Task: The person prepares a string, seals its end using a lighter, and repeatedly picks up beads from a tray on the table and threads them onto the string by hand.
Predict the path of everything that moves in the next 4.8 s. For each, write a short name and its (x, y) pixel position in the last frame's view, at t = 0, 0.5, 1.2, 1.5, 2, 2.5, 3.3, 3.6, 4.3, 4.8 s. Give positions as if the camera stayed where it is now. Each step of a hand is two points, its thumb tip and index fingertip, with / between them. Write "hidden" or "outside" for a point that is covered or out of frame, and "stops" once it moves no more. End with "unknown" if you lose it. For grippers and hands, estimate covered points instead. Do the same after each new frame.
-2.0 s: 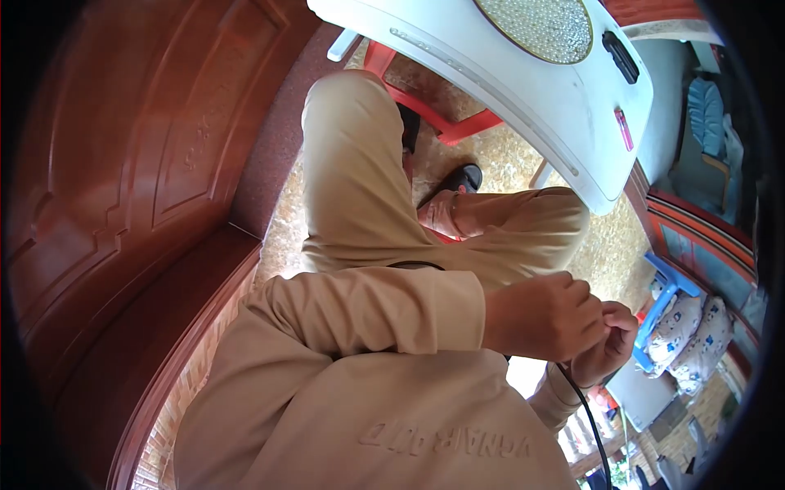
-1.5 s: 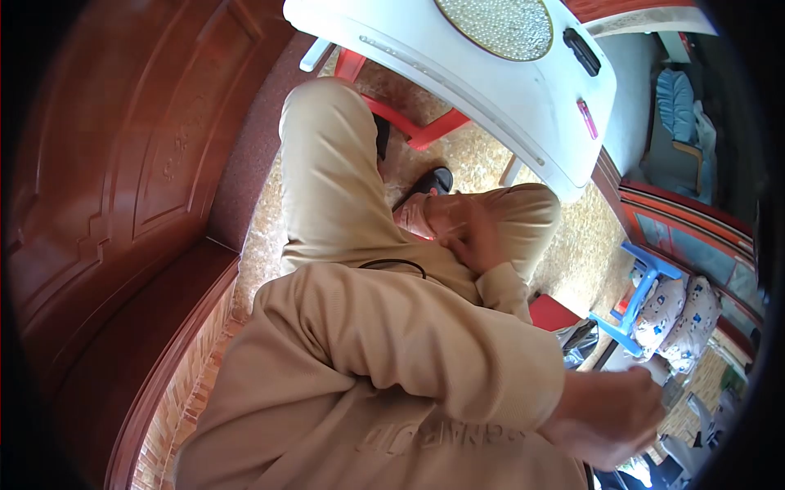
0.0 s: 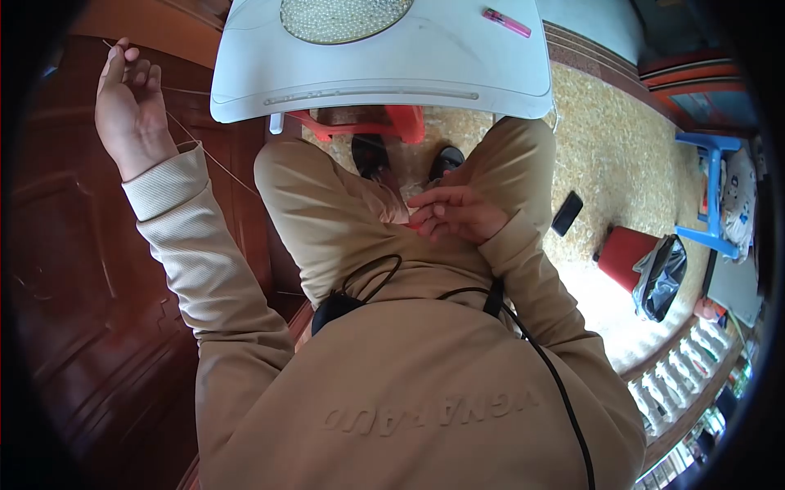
thin clear string: (239, 181) (254, 145) (242, 159) (229, 148) (404, 125) (429, 126) (458, 138) (467, 137) (447, 144) (439, 153)
left hand: (114, 54)/(124, 40) (101, 80)/(107, 67) (91, 99)/(93, 85) (72, 110)/(74, 93) (354, 83)/(358, 72) (427, 115)/(426, 106) (347, 14)/(355, 13) (354, 1)/(365, 1) (327, 2)/(322, 3) (377, 103)/(387, 94)
right hand: (437, 199)/(414, 205) (431, 211)/(407, 203) (424, 218)/(405, 213) (427, 196)/(416, 192) (429, 164)/(429, 140) (423, 145)/(419, 125) (458, 150)/(454, 140) (470, 147)/(467, 141) (452, 164)/(449, 158) (451, 165)/(445, 159)

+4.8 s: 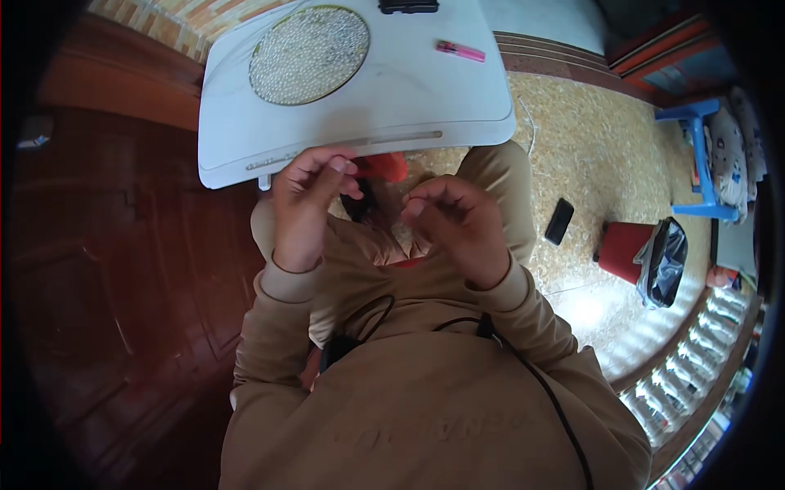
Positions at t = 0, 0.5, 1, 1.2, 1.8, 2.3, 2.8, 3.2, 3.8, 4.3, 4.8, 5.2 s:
thin clear string: (404, 202) (385, 211) (386, 214) (385, 214) (388, 210) (393, 208) (393, 208) (407, 204) (436, 191) (449, 183) (464, 172) (449, 192)
left hand: (342, 163)/(351, 153) (361, 200)/(370, 185) (365, 207)/(367, 191) (369, 210)/(369, 192) (373, 215)/(371, 198) (374, 216)/(380, 202) (374, 215)/(395, 200) (320, 57)/(329, 52) (329, 36)/(335, 36) (342, 90)/(349, 80) (316, 156)/(321, 143) (337, 175)/(343, 159)
right hand: (416, 211)/(410, 206) (400, 224)/(395, 220) (398, 224)/(396, 224) (397, 224)/(396, 224) (404, 223)/(404, 223) (408, 220)/(407, 218) (400, 217)/(394, 207) (414, 208)/(413, 201) (445, 199)/(446, 188) (442, 190)/(440, 176) (489, 142)/(480, 137) (455, 170)/(448, 157)

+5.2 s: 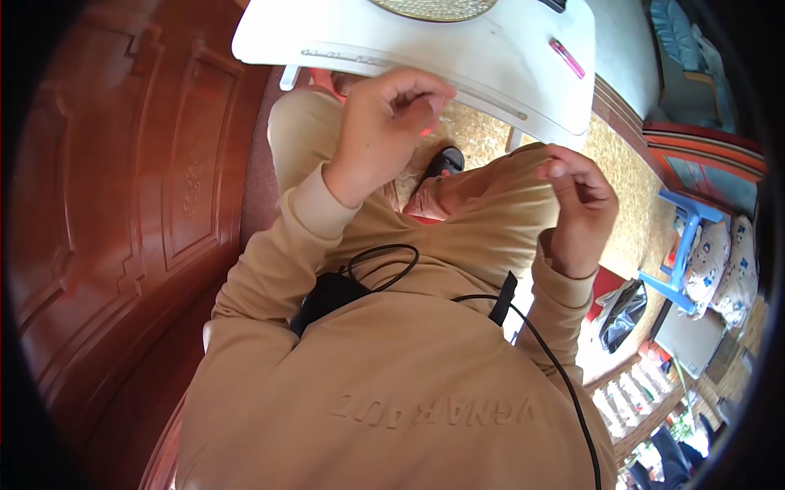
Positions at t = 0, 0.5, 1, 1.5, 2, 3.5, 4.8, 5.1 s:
thin clear string: (537, 181) (504, 178) (501, 171) (497, 168) (498, 168) (506, 172) (496, 172) (491, 174)
left hand: (432, 106)/(452, 95) (491, 159)/(510, 147) (500, 169)/(507, 156) (501, 169)/(509, 158) (499, 171)/(508, 157) outside (492, 155)/(504, 143) (492, 163)/(503, 148)
right hand: (553, 165)/(551, 150) (511, 187)/(508, 176) (506, 189)/(502, 177) (502, 189)/(498, 178) (501, 189)/(498, 176) (510, 182)/(513, 173) (500, 189)/(495, 181) (496, 192)/(491, 185)

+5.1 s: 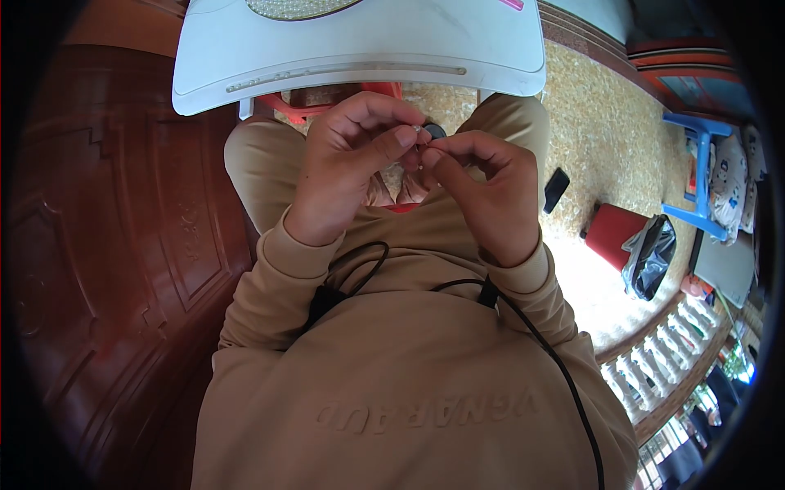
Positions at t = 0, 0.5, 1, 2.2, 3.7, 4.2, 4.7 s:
thin clear string: (423, 146) (430, 148) (417, 143) (433, 139) (451, 134) (448, 136) (427, 150)
left hand: (411, 135)/(419, 114) (412, 148)/(423, 137) (394, 66)/(408, 61) outside (388, 127)/(396, 114) (392, 127)/(397, 113) (402, 145)/(409, 125)
right hand: (434, 164)/(428, 157) (428, 157)/(422, 145) (426, 154)/(423, 142) (443, 143)/(439, 132) (464, 136)/(457, 126) (458, 141)/(450, 131) (437, 158)/(434, 148)

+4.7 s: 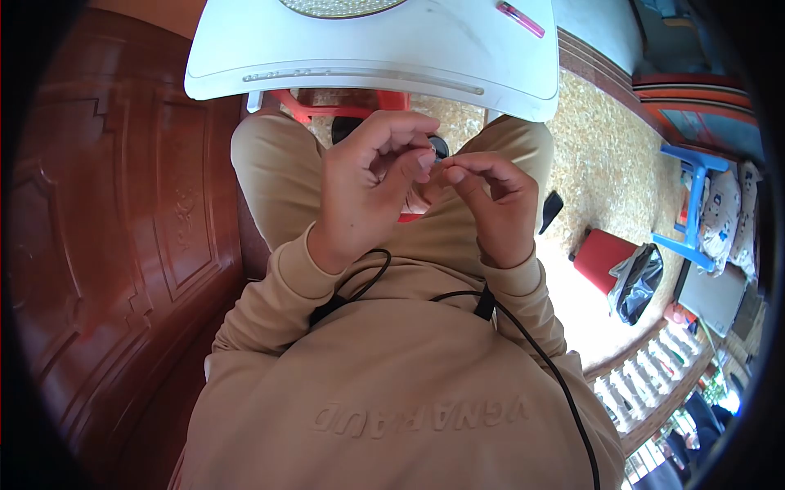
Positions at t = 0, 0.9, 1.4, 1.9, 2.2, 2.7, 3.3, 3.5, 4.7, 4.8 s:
left hand: (422, 158)/(432, 139) (437, 163)/(440, 149) (434, 161)/(436, 147) (433, 162)/(434, 147) (435, 171)/(438, 156) (429, 165)/(437, 157) outside outside (417, 141)/(427, 120) (420, 145)/(429, 126)

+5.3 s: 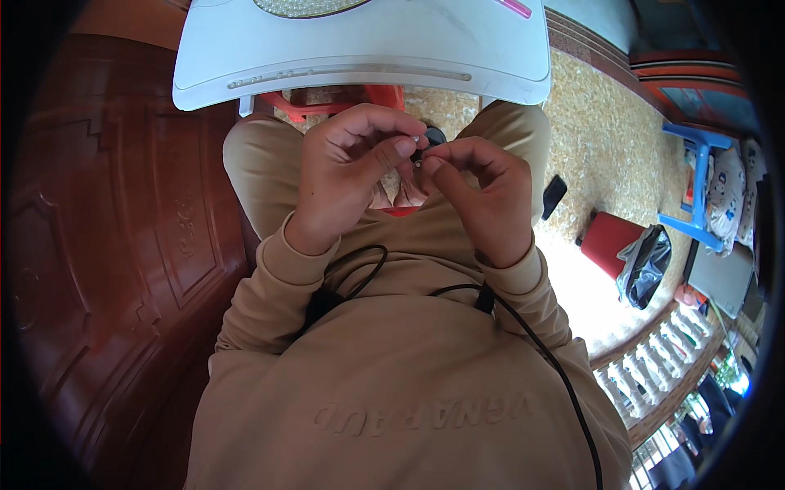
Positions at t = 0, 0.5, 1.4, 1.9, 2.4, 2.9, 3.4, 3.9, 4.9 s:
thin clear string: (422, 154) (467, 125) (453, 131) (435, 152) (434, 161) (432, 152) (423, 153) (428, 151) (433, 153)
small pearl bead: (415, 138) (460, 118) hidden hidden hidden hidden hidden hidden hidden
left hand: (409, 146)/(418, 132) (434, 131)/(457, 122) (434, 109)/(440, 108) outside outside (358, 20)/(368, 16) (403, 144)/(406, 127) (416, 150)/(418, 138) (426, 156)/(432, 148)
right hand: (433, 171)/(430, 164) (460, 139)/(454, 128) (454, 141)/(450, 128) (442, 160)/(440, 150) (441, 169)/(438, 159) (439, 163)/(436, 152) (433, 163)/(428, 154) (433, 167)/(429, 158) (431, 163)/(429, 150)

